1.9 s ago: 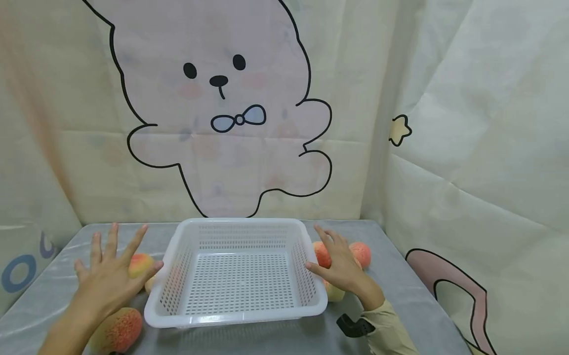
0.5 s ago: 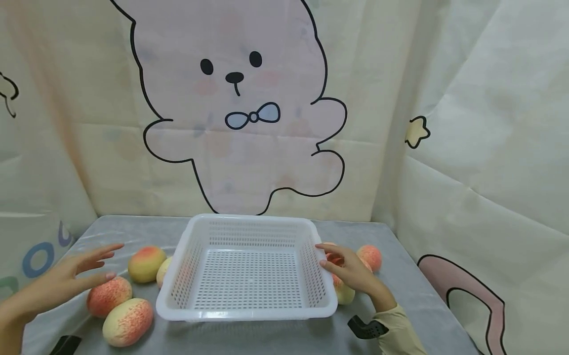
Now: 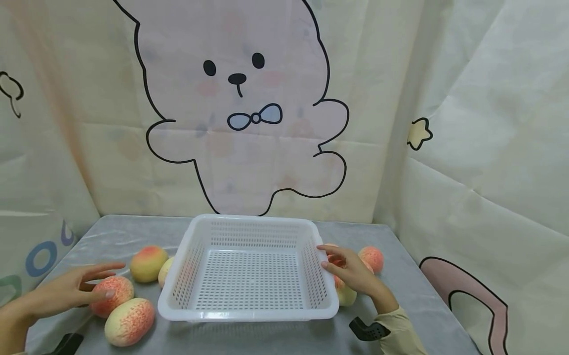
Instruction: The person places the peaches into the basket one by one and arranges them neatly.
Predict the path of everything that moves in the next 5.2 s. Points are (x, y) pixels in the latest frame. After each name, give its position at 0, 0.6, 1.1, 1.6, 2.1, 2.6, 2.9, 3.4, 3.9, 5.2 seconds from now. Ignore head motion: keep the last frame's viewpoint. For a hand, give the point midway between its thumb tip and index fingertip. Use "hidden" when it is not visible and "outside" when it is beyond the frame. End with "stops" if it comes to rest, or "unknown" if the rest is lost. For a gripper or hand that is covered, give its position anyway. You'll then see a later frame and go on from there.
pink-red speckled peach: (112, 296) (111, 297) (108, 282) (107, 267) (123, 252) (149, 238) (167, 230) (186, 230) (202, 226) (212, 241)
left hand: (121, 279) (120, 287) (113, 272) (112, 259) (129, 246) (156, 233) (172, 225) (192, 225) (210, 224) (219, 240)

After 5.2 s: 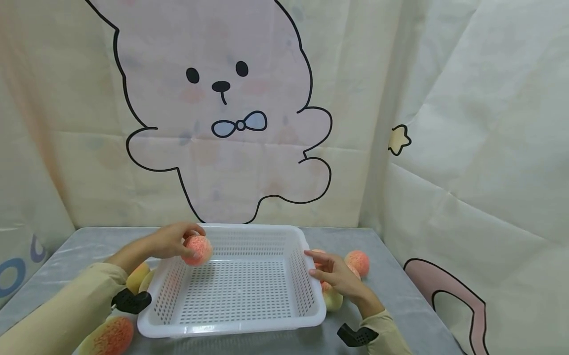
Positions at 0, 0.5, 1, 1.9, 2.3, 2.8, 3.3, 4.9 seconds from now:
left hand: (204, 249) (202, 253) (204, 258) (206, 243) (193, 236) (163, 232) (136, 242) (115, 318)

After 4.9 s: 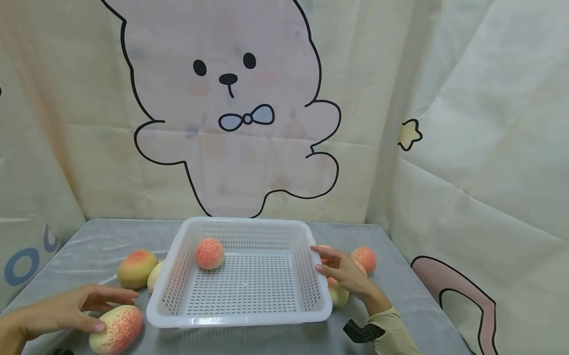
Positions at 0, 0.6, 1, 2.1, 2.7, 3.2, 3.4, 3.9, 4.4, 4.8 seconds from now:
pale yellow peach with red speckles: (116, 329) (116, 326) (113, 319) hidden (113, 268) (138, 248) (150, 243) (171, 240) (187, 241) (200, 237)

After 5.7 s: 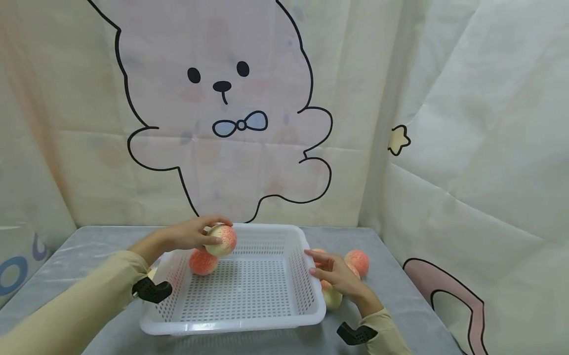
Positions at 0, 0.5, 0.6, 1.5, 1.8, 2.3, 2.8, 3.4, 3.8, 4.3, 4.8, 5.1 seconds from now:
pale yellow peach with red speckles: (220, 240) (228, 243) (227, 245) (234, 257) stops
left hand: (231, 236) (238, 239) (238, 242) (244, 256) (242, 260) (236, 258) (230, 248) (219, 235) (202, 226) (172, 223) (141, 237) (134, 245)

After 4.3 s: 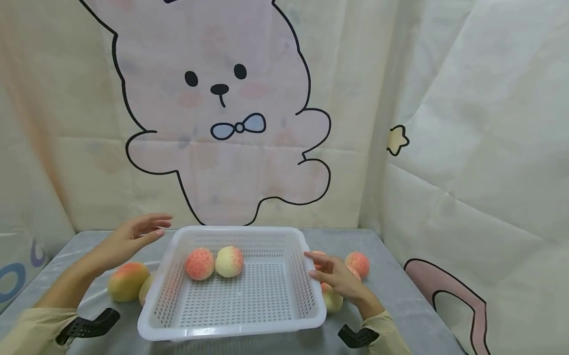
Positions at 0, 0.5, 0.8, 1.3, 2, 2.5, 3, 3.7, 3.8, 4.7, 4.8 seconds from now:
golden yellow peach with red blush: (129, 282) (129, 282) (129, 282) (129, 282) (131, 277) (132, 276) (124, 271) (126, 252) (128, 251) (135, 246) (135, 243)
left hand: (170, 226) (139, 240) (132, 248) (133, 253) (129, 269) (133, 273) (125, 268) (123, 250) (123, 249) (132, 245) (132, 243)

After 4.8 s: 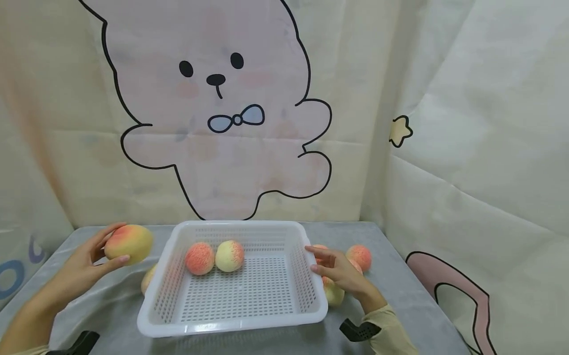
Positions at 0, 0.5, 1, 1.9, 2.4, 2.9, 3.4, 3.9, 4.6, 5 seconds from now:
golden yellow peach with red blush: (128, 245) (150, 231) (171, 239) (191, 257) (194, 274) (192, 285) (193, 287) (196, 291) stops
left hand: (130, 240) (152, 229) (174, 238) (197, 254) (202, 273) (199, 285) (199, 288) (199, 288) (202, 266) (184, 249)

